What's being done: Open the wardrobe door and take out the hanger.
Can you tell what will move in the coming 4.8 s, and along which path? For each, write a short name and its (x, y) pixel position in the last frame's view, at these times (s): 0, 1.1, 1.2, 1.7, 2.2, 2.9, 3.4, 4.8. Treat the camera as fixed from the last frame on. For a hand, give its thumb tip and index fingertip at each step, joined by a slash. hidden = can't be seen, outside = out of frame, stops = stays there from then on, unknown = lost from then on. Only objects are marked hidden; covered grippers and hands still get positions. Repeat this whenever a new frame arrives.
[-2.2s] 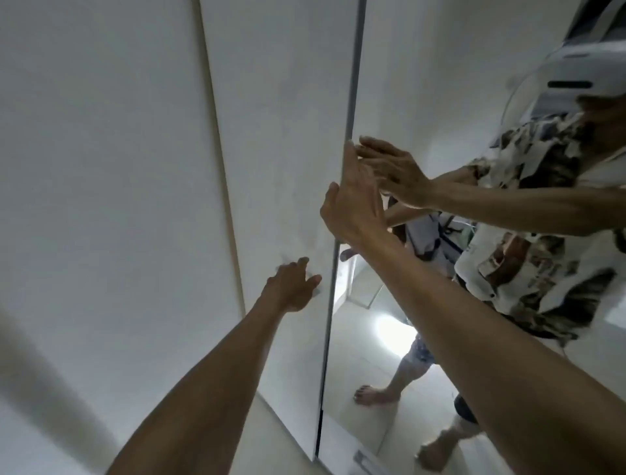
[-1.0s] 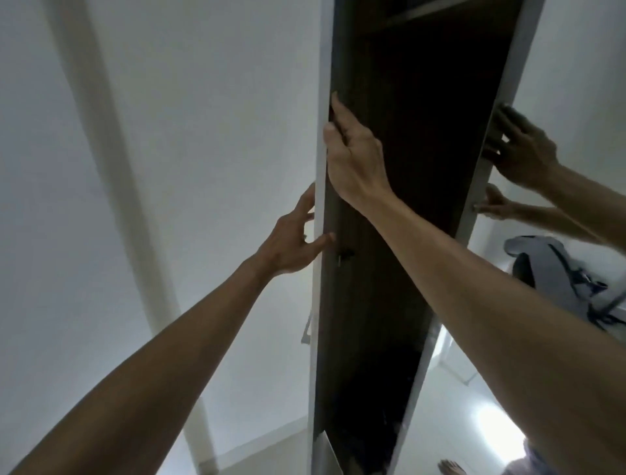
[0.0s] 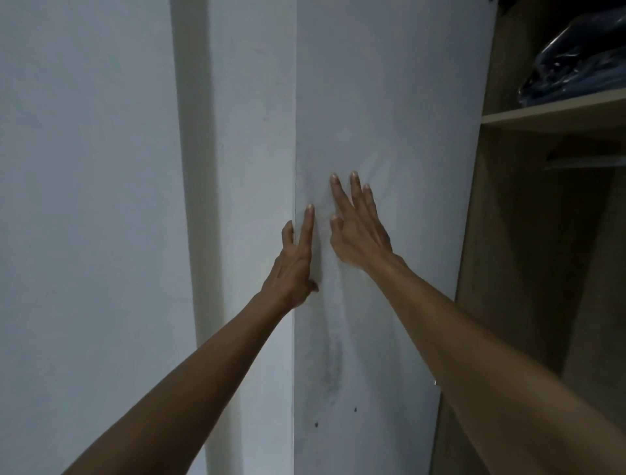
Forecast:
white wardrobe door: (381, 235) (332, 254) stops
left hand: (323, 287)/(310, 207) (366, 271)/(359, 223) (396, 290)/(390, 242) outside outside unknown
right hand: (337, 215)/(339, 175) (396, 217)/(405, 185) (431, 237)/(443, 202) outside outside unknown

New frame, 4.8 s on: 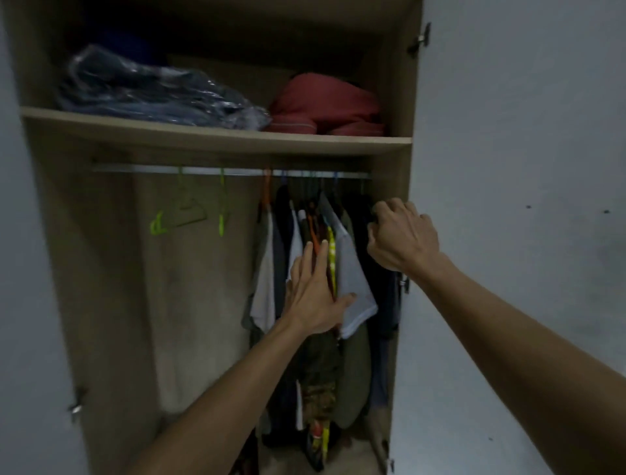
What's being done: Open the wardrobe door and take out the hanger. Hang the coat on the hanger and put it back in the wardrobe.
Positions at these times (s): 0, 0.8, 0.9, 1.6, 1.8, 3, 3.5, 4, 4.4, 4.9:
green plastic hanger: (222, 208) (222, 208) (222, 208) (218, 211) (219, 213) (240, 220) (204, 260) outside hidden hidden
left hand: (359, 292)/(322, 239) (215, 179)/(200, 161) (205, 174)/(191, 154) (198, 164)/(184, 159) (197, 165)/(183, 159) (187, 171)/(177, 173) (161, 235)/(145, 263) unknown
right hand: (372, 224)/(379, 216) (244, 194)/(250, 194) (239, 195)/(244, 194) (209, 190)/(220, 193) (210, 197)/(216, 195) (232, 199)/(238, 206) (202, 222)/(207, 233) outside/(82, 467) unknown

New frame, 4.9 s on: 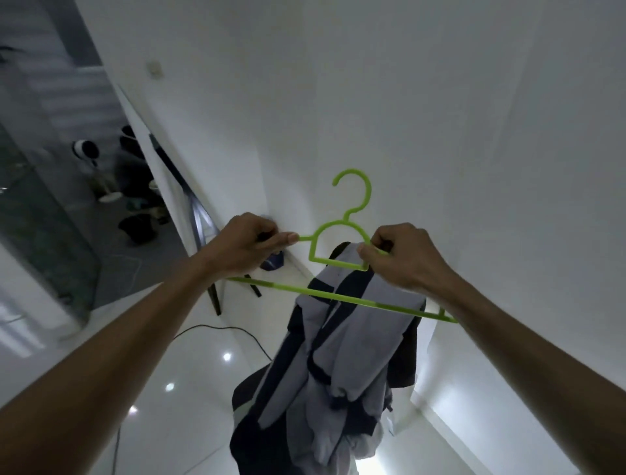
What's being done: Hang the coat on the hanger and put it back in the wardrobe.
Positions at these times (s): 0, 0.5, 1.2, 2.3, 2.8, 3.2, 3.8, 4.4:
green plastic hanger: (340, 260) (368, 257) (385, 276) (310, 266) (206, 196) (166, 236) (135, 214) (136, 210)
grey and navy jacket: (328, 362) (328, 362) (361, 313) (272, 318) (178, 316) (142, 290) (127, 304) (94, 333)
left hand: (295, 235)/(267, 255) (339, 227)/(314, 241) (382, 243)/(370, 242) (255, 191)/(271, 205) (154, 229)/(117, 248) (120, 119)/(136, 145) (118, 217)/(138, 213) (65, 105)/(97, 139)
right hand: (359, 245)/(373, 262) (380, 231)/(379, 230) (398, 242)/(401, 254) (309, 207)/(300, 229) (131, 71)/(150, 106) (94, 156)/(126, 122) (97, 139)/(50, 157) (61, 124)/(66, 145)

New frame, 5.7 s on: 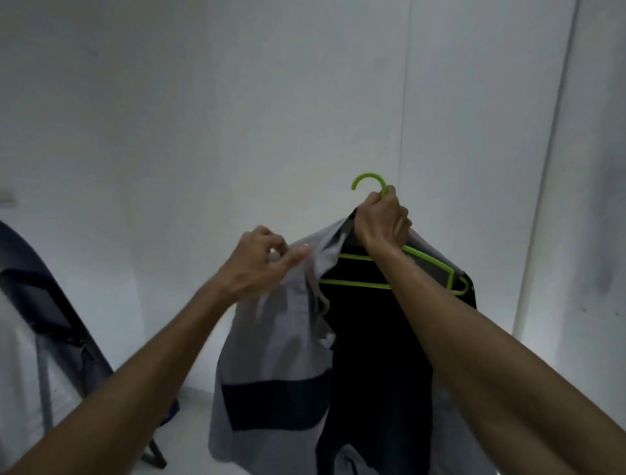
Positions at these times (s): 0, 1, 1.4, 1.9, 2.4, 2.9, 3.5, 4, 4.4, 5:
green plastic hanger: (377, 255) (330, 252) (315, 239) (316, 225) (290, 234) (294, 260) (338, 234) (316, 197) (296, 205) (291, 217)
grey and navy jacket: (337, 362) (289, 349) (265, 360) (260, 353) (251, 354) (307, 356) (344, 342) (315, 306) (304, 310) (305, 320)
left hand: (308, 252)/(288, 267) (306, 201)/(281, 223) (287, 205)/(281, 234) (289, 190)/(260, 226) (260, 198)/(243, 230) (270, 243)/(262, 248) (325, 218)/(311, 229) (291, 178)/(285, 189) (270, 183)/(265, 192) (266, 204)/(261, 207)
right hand: (381, 192)/(382, 194) (388, 265)/(382, 262) (345, 286)/(346, 279) (309, 304)/(324, 282) (355, 279)/(349, 284) (373, 237)/(411, 235) (356, 176)/(353, 186) (385, 194)/(388, 180) (372, 207)/(370, 206) (355, 194)/(374, 201)

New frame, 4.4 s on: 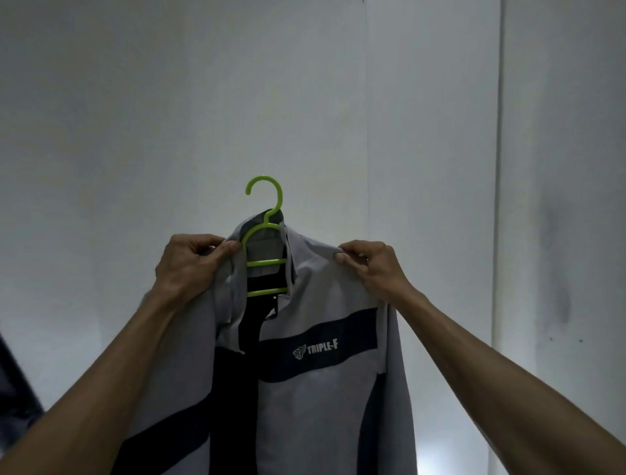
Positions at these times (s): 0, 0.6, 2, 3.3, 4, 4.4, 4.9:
green plastic hanger: (265, 257) (259, 269) (241, 275) (324, 293) (304, 305) (314, 301) (324, 278)
grey and navy jacket: (274, 362) (275, 374) (253, 380) (304, 395) (305, 407) (308, 402) (312, 387)
left hand: (238, 238)/(234, 245) (235, 258)/(230, 260) (217, 261)/(213, 266) (224, 271)/(213, 309) (268, 273)/(267, 279) (277, 280)/(274, 299) (271, 268)/(267, 288)
right hand: (337, 255)/(336, 253) (320, 245)/(339, 249) (337, 313)/(368, 300) (322, 196)/(330, 203) (292, 209)/(298, 214) (312, 214)/(315, 210) (308, 184)/(314, 187)

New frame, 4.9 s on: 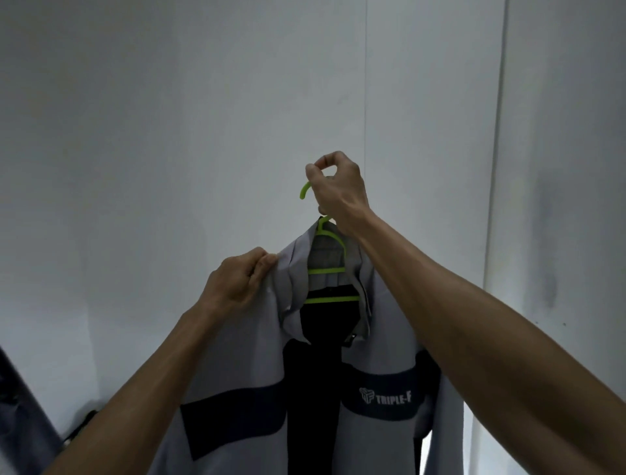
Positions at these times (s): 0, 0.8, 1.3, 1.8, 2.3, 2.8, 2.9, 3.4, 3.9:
green plastic hanger: (326, 262) (277, 247) (292, 260) (408, 289) (571, 309) outside outside outside outside
grey and navy jacket: (313, 372) (269, 361) (273, 372) (381, 414) (556, 456) outside outside outside outside
left hand: (271, 252)/(266, 272) (226, 235)/(219, 256) (254, 252)/(243, 272) (374, 281)/(367, 288) (524, 295)/(510, 304) (603, 278)/(582, 289) (603, 274)/(584, 285) outside/(612, 261) outside
right hand: (310, 164)/(316, 167) (343, 254)/(338, 250) (343, 250)/(356, 262) (466, 291)/(480, 304) outside outside outside outside outside

